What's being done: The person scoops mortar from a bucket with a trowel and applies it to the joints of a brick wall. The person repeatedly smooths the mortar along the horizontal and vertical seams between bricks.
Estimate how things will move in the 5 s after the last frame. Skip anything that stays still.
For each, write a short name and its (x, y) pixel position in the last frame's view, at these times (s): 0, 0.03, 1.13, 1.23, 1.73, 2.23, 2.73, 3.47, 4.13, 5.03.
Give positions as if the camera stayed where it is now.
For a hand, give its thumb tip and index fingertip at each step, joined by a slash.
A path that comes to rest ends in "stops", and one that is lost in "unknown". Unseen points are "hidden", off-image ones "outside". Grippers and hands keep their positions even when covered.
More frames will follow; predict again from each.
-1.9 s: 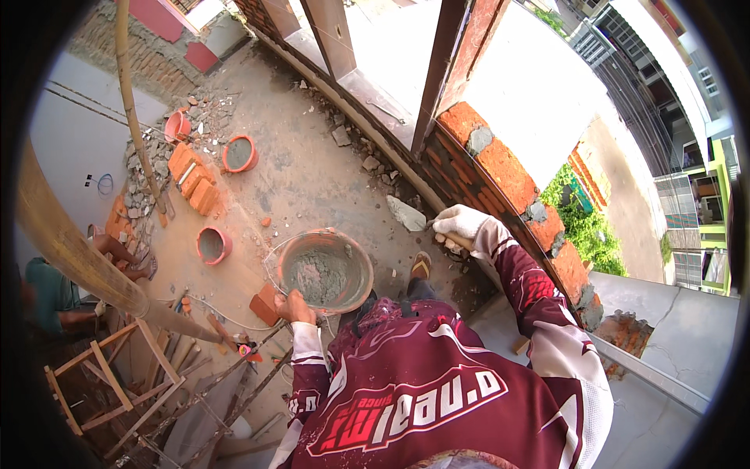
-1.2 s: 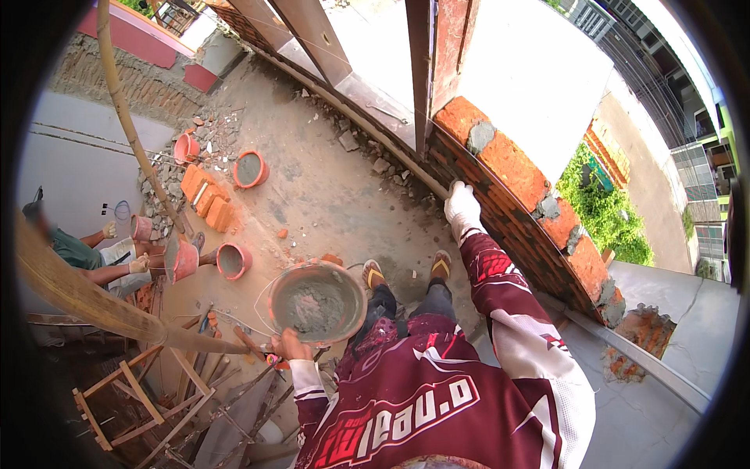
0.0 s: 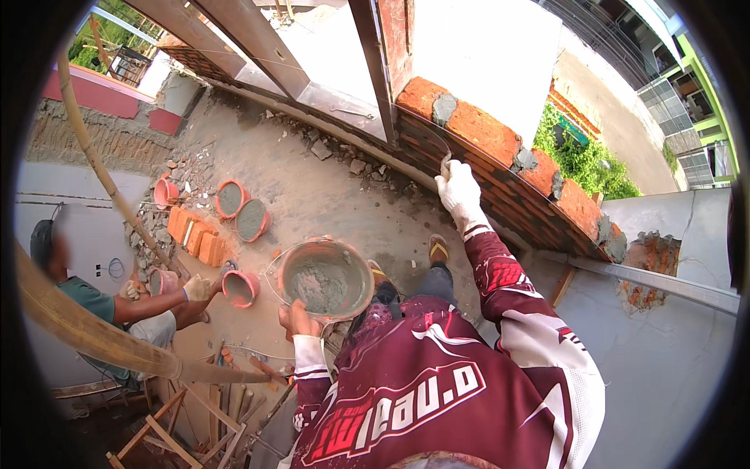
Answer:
orange mortar bucket with wire handle: (326, 280) (325, 278) (402, 257) (407, 261) (417, 272) (446, 269) (460, 281) (478, 275) (389, 185) (344, 146)
steel trowel with wooden handle: (445, 157) (443, 162) (391, 267) (398, 275) (418, 287) (432, 286) (442, 297) (459, 295) (517, 274) (541, 245)
left hand: (302, 302)/(291, 299) (303, 298)/(293, 296) (366, 261)/(355, 266) (370, 267)/(359, 271) (377, 276)/(367, 285) (400, 268)/(393, 273) (418, 273)/(410, 281) (439, 262)/(433, 268) (361, 180)/(359, 176) (322, 145)/(322, 147)
right hand: (438, 178)/(449, 168) (433, 188)/(443, 176) (407, 292)/(409, 284) (415, 297)/(418, 289) (432, 312)/(434, 302) (442, 317)/(440, 307) (453, 315)/(449, 313) (472, 315)/(469, 313) (492, 279)/(496, 277) (535, 231)/(529, 230)

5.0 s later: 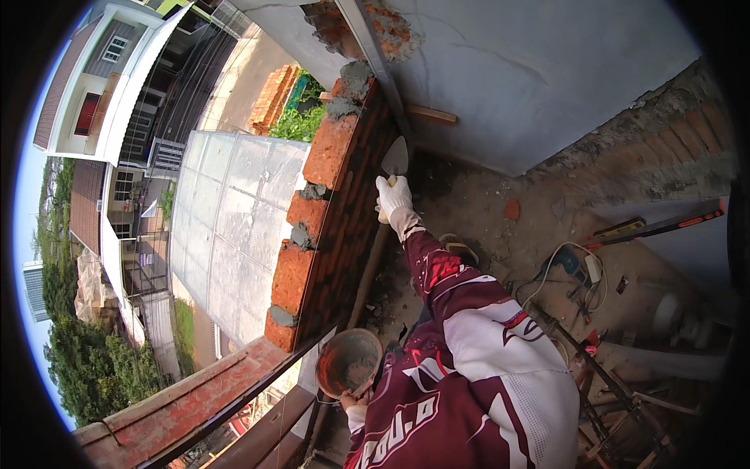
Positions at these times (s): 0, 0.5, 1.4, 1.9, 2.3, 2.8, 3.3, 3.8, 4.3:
orange mortar bucket with wire handle: (349, 363) (357, 363) (400, 245) (402, 245) (388, 258) (386, 256) (393, 246) (372, 323) (365, 373)
steel trowel with wooden handle: (395, 163) (369, 176) (417, 224) (422, 263) (426, 239) (422, 248) (406, 283) (463, 168) (394, 155)
left hand: (350, 384)/(353, 382) (353, 391)/(356, 389) (391, 275)/(378, 275) (382, 271)/(376, 273) (365, 289)/(360, 294) (356, 286)/(350, 296) (364, 269)/(355, 275) (364, 349)/(364, 349) (363, 403)/(367, 398)
right hand: (382, 178)/(384, 181) (359, 179)/(365, 176) (439, 242)/(435, 238) (439, 269)/(435, 263) (442, 253)/(440, 244) (447, 265)/(441, 251) (435, 290)/(442, 293) (443, 197)/(448, 189) (372, 175)/(380, 174)

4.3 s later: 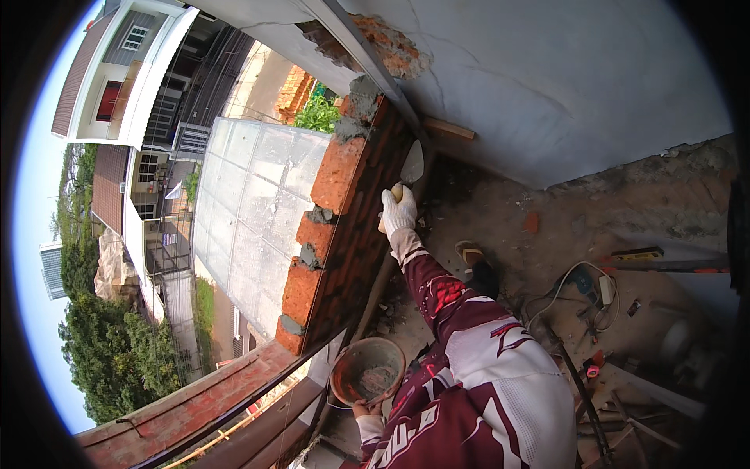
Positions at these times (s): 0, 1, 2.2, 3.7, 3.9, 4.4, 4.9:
orange mortar bucket with wire handle: (368, 372) (377, 363) (373, 346) (380, 286) (378, 280) (387, 271) (404, 273)
steel trowel with wooden handle: (409, 170) (377, 213) (375, 201) (418, 283) (438, 274) (415, 282) (417, 306)
left hand: (362, 400)/(367, 395) (365, 388)/(368, 386) (362, 371)/(366, 368) (356, 312)/(349, 322) (357, 304)/(353, 316) (354, 297)/(348, 307) (368, 282)/(361, 289)
right hand: (384, 191)/(394, 188) (384, 191)/(378, 196) (380, 174)/(377, 184) (441, 300)/(443, 287) (440, 293)/(449, 283) (446, 299)/(445, 283) (426, 316)/(432, 316)

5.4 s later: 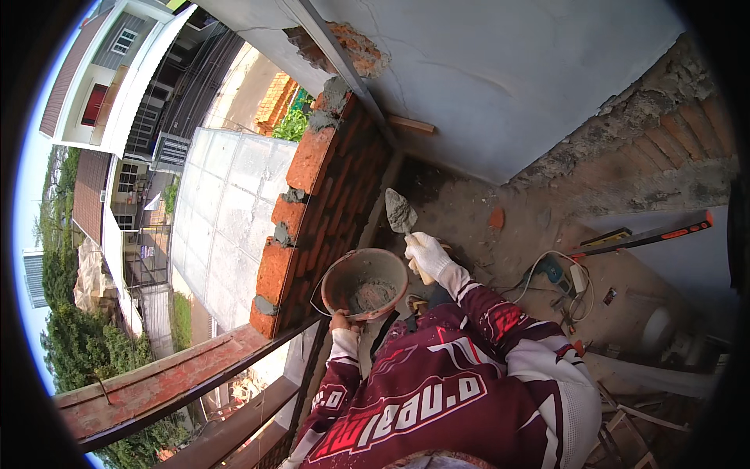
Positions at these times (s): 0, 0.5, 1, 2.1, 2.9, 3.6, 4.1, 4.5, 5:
orange mortar bucket with wire handle: (364, 285) (343, 354) (352, 349) (350, 351) (362, 288) (367, 313) (370, 329) (391, 362) (399, 399)
steel trowel with wooden handle: (403, 219) (391, 163) (381, 174) (353, 168) (361, 272) (360, 300) (376, 342) (375, 358) (390, 374)
left hand: (343, 311)/(346, 311) (327, 374)/(326, 372) (343, 383)/(343, 379) (339, 383)/(338, 378) (354, 315)/(349, 319) (368, 346)/(361, 350) (369, 365)/(367, 376) (393, 387)/(394, 398) (409, 417)/(415, 429)
right hand: (405, 244)/(406, 246) (366, 175)/(379, 173) (370, 190)/(373, 192) (356, 147)/(355, 154) (387, 277)/(383, 271) (377, 301)/(373, 294) (398, 323)/(393, 319) (412, 342)/(407, 341) (423, 362)/(416, 359)

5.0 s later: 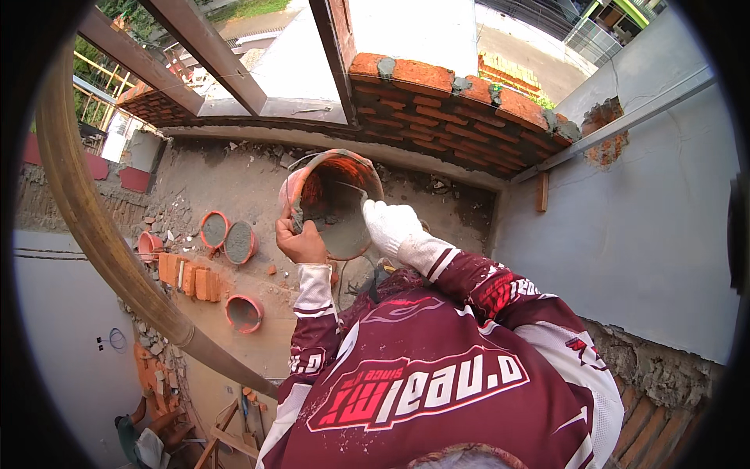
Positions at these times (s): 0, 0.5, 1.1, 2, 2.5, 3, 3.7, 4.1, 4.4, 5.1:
orange mortar bucket with wire handle: (333, 204) (333, 188) (324, 174) (326, 188) (334, 185) (344, 196) (382, 248) (401, 271) (410, 278) (410, 286)
steel trowel with wooden handle: (355, 191) (356, 169) (367, 175) (379, 180) (361, 188) (350, 230) (421, 192) (438, 203) (456, 156) (463, 151)
left hand: (307, 220)/(295, 229) (311, 206)/(301, 214) (288, 198)/(278, 209) (303, 207)/(295, 213) (299, 207)/(291, 215) (307, 208)/(297, 216) (361, 265)/(354, 268) (389, 295)/(381, 294) (399, 302)/(393, 305) (400, 309)/(394, 309)
right hand: (375, 222)/(377, 214) (370, 209)/(373, 199) (388, 204)/(387, 188) (388, 205)/(393, 194) (393, 205)/(392, 192) (370, 244)/(380, 239) (443, 211)/(446, 202) (458, 203)/(459, 203) (472, 160)/(476, 162) (467, 162)/(470, 156)

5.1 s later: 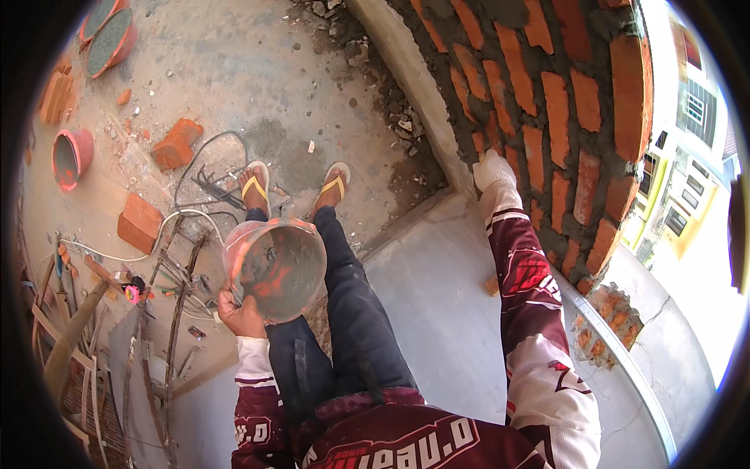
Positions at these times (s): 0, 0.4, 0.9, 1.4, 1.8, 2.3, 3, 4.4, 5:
orange mortar bucket with wire handle: (277, 270) (274, 271) (269, 271) (264, 272) (270, 264) (274, 267) (288, 257) (269, 258) (267, 252)
steel trowel with wooden handle: (490, 147) (502, 158) (490, 166) (506, 167) (453, 172) (448, 129) (419, 114) (474, 73) (446, 75)
left hand: (246, 298)/(238, 299) (246, 300)/(236, 303) (241, 298)/(233, 301) (237, 297)/(228, 300) (243, 291)/(232, 294) (248, 293)/(238, 294) (262, 286)/(252, 289) (248, 291)/(236, 292) (244, 281)/(232, 283)
right hand: (480, 164)/(488, 159) (497, 163)/(502, 160) (476, 183)/(488, 175) (497, 173)/(507, 167) (441, 184)/(451, 179) (455, 147)/(461, 149) (435, 154)/(444, 139) (466, 84)/(484, 72) (441, 93)/(450, 82)

